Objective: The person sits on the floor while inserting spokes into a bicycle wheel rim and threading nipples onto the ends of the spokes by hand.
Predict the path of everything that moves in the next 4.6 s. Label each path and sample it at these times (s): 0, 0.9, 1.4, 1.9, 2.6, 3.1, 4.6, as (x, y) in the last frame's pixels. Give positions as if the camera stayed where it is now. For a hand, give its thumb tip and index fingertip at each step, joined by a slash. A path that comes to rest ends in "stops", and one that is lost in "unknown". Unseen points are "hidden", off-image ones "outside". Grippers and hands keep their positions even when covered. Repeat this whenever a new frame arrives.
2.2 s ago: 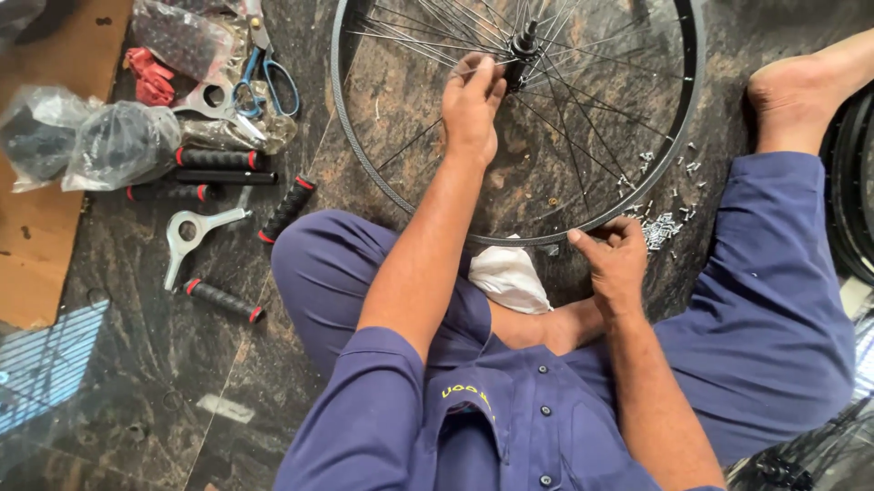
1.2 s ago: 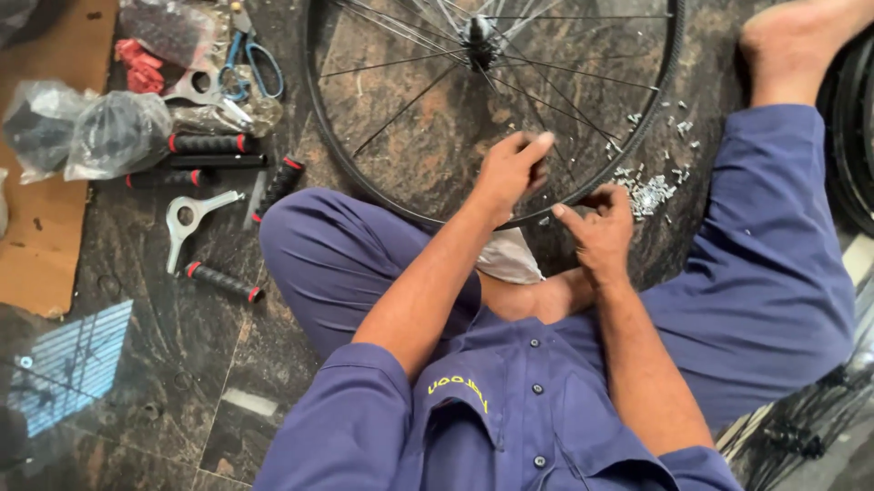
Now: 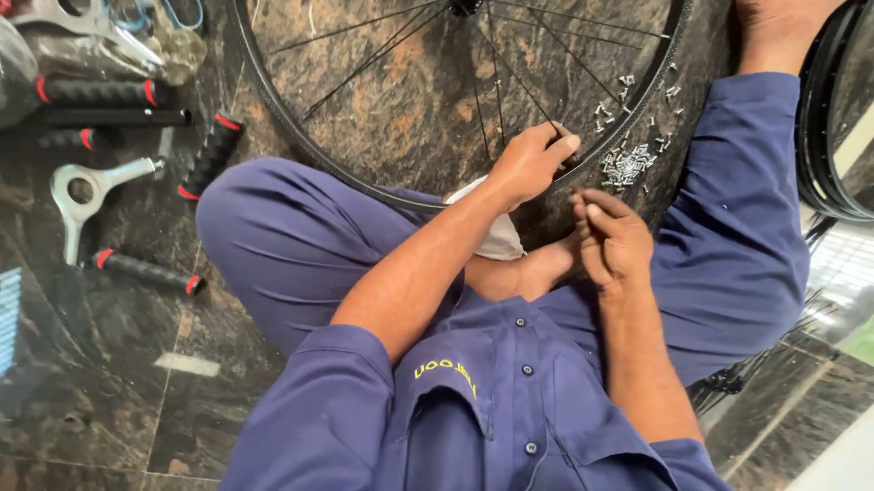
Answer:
black spoked bicycle wheel: (464, 34) (470, 42) (468, 43) (466, 33) outside outside outside
handful of silver spoke nipples: (627, 166) (627, 166) (627, 166) (627, 166) (627, 166) (632, 170) (595, 182)
left hand: (574, 140)/(571, 147) (578, 145)/(566, 153) (575, 145)/(566, 151) (576, 160)/(556, 160) (585, 148)/(596, 136) (582, 147)/(597, 141) (582, 155)/(607, 144)
right hand: (592, 207)/(587, 192) (582, 177)/(587, 171) (581, 176)/(585, 172) (580, 180)/(589, 166) (576, 172)/(585, 162) (612, 177)/(670, 144) (621, 153)/(601, 161)

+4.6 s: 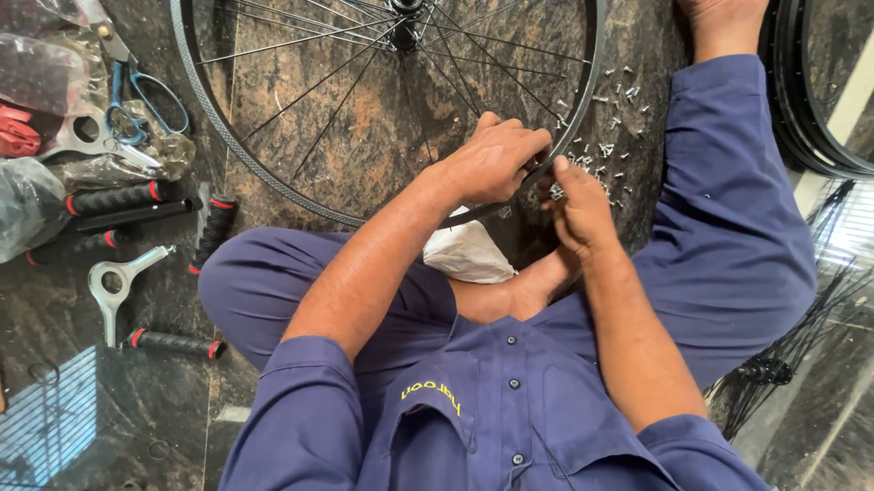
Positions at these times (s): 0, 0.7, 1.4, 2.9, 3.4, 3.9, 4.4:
black spoked bicycle wheel: (392, 37) (406, 41) (426, 48) (408, 81) (406, 81) (392, 45) (408, 42)
handful of silver spoke nipples: (559, 192) (557, 193) (583, 174) (553, 194) hidden hidden hidden
left hand: (518, 172)/(535, 158) (534, 170)/(545, 156) (510, 178)/(500, 177) (534, 161)/(534, 157) (534, 160)/(535, 157) (516, 155)/(510, 149) (548, 160)/(557, 148)
right hand: (563, 162)/(549, 173) (559, 160)/(545, 173) (584, 135)/(573, 148) (552, 179)/(555, 169) (548, 175)/(554, 170) (542, 173)/(542, 161) (560, 171)/(556, 163)

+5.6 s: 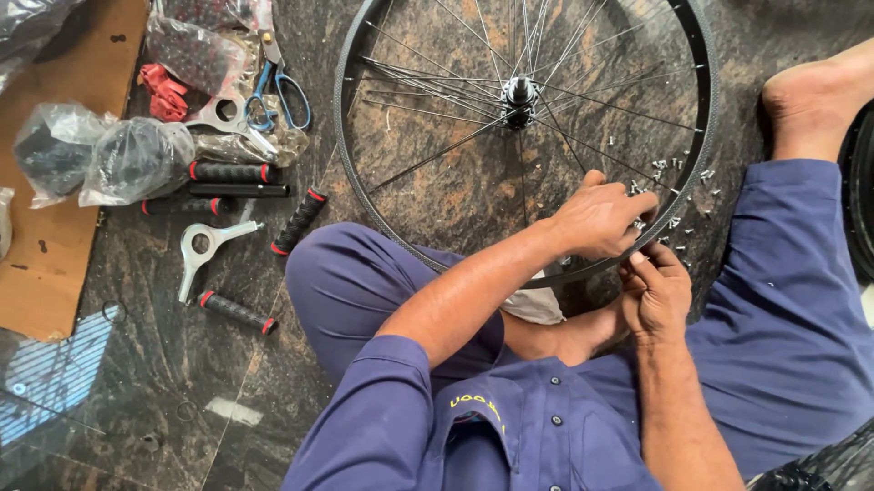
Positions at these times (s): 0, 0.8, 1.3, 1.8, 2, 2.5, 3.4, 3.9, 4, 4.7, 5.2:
handful of silver spoke nipples: (634, 274) (634, 271) (636, 273) (626, 265) (625, 256) (625, 255) (624, 256) (626, 256) (625, 255) (625, 264) hidden
left hand: (633, 231)/(651, 216) (630, 231)/(649, 215) (634, 233)/(651, 218) (503, 108)/(505, 103) (487, 125)/(487, 127) (486, 103)/(481, 97) (492, 93)/(475, 103) (523, 159)/(487, 136) (526, 174)/(507, 152) (564, 170)/(550, 155) (550, 146)/(548, 147)
right hand: (637, 254)/(638, 239) (638, 254)/(640, 237) (641, 252)/(642, 237) (625, 235)/(621, 241) (624, 228)/(621, 230) (629, 228)/(622, 226) (627, 230)/(619, 227) (625, 229)/(622, 233) (625, 228)/(621, 234) (617, 233)/(617, 227) (620, 232)/(617, 238)

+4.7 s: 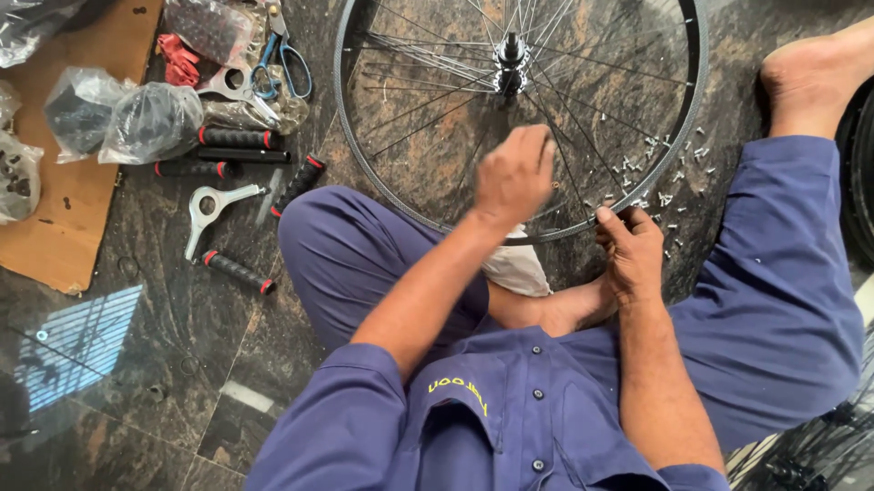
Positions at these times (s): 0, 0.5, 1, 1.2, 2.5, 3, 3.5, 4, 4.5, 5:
black spoked bicycle wheel: (518, 68) (518, 72) (521, 76) (519, 73) (517, 75) (519, 76) (489, 95) (484, 113) stops
handful of silver spoke nipples: (610, 243) hidden hidden hidden (611, 236) (628, 241) (623, 237) (617, 234) (610, 237) hidden
left hand: (551, 143)/(538, 129) (541, 122)/(540, 124) (544, 166)/(535, 157) (556, 159)/(546, 157) (594, 189)/(592, 179) (587, 211)/(576, 213) (594, 190)/(591, 199) stops
right hand: (603, 211)/(605, 206) (607, 211)/(605, 218) (614, 209)/(609, 219) (608, 211)/(604, 220) (586, 224)/(595, 221) (630, 235)/(627, 219) (634, 216)/(628, 220) (627, 216)/(620, 218) (612, 216)/(616, 210) (611, 216)/(619, 213)

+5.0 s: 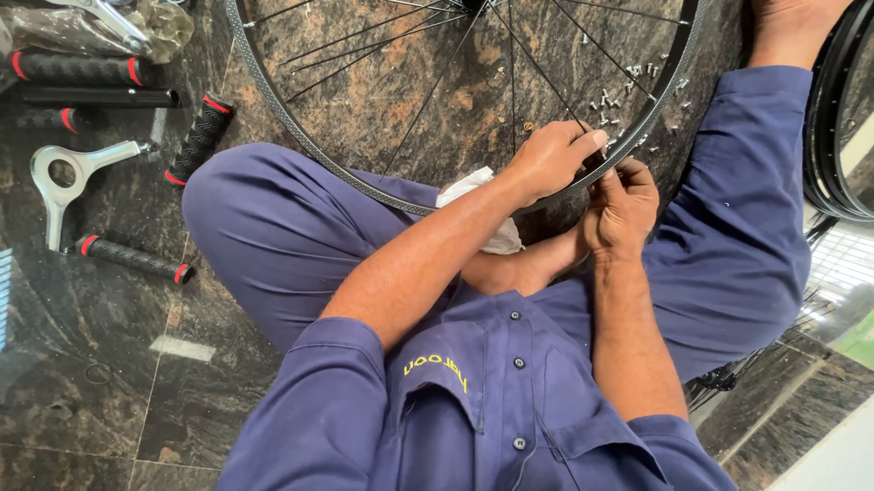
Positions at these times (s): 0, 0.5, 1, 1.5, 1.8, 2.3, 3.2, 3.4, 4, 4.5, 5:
black spoked bicycle wheel: (464, 33) (460, 20) (463, 20) (465, 19) (464, 20) (464, 18) (473, 15) (473, 12) (482, 18) (459, 19) (468, 18)
handful of silver spoke nipples: hidden hidden hidden (601, 177) (592, 183) (590, 184) (587, 187) (586, 186) (630, 173) (588, 180) hidden
left hand: (603, 135)/(595, 149) (595, 150)/(602, 142) (593, 145)/(608, 133) (581, 144)/(600, 129) (586, 150)/(599, 137) (581, 155)/(598, 139) (577, 160)/(599, 142) (588, 158)/(599, 143) (562, 169)/(555, 158) (578, 140)/(576, 126) (582, 137)/(577, 125)
right hand: (607, 166)/(616, 162) (597, 160)/(604, 158) (590, 165)/(599, 159) (603, 170)/(608, 159) (600, 167)/(605, 157) (589, 172)/(592, 164) (606, 158)/(587, 157) (595, 165)/(582, 160) (647, 145)/(639, 141) (594, 173)/(600, 164) (595, 160)/(600, 151)

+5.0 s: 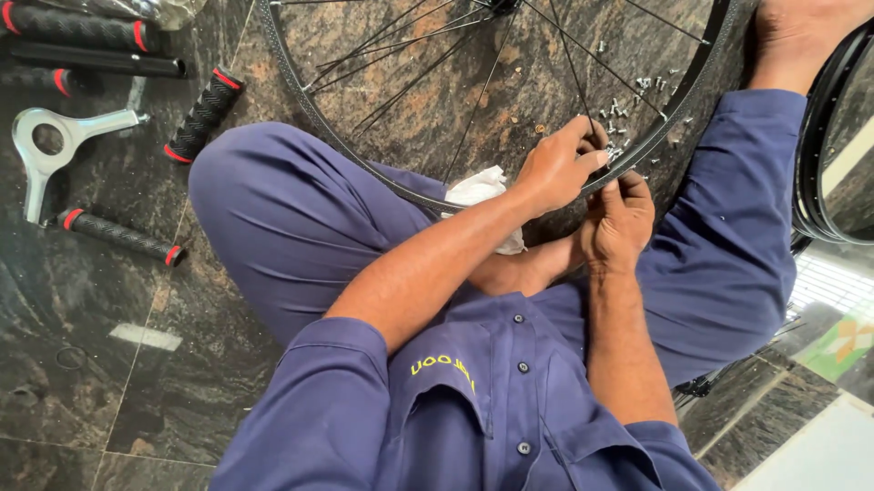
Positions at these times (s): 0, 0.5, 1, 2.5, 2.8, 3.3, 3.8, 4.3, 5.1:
black spoked bicycle wheel: (496, 27) (493, 24) (504, 15) (592, 6) outside (593, 3) (563, 3) outside outside
handful of silver spoke nipples: hidden hidden hidden hidden hidden hidden hidden (599, 196) (517, 226)
left hand: (603, 156)/(597, 144) (601, 151)/(598, 141) (609, 160)/(604, 142) (607, 157)/(606, 143) (607, 158)/(608, 144) (620, 157)/(613, 143) (597, 151)/(596, 136) (598, 152)/(600, 132) outside
right hand: (611, 179)/(615, 170) (606, 178)/(608, 171) (610, 176)/(617, 177) (598, 168)/(603, 164) (604, 167)/(608, 165) (604, 170)/(609, 163) (600, 171)/(608, 163) (623, 171)/(609, 170) (522, 197)/(500, 211)

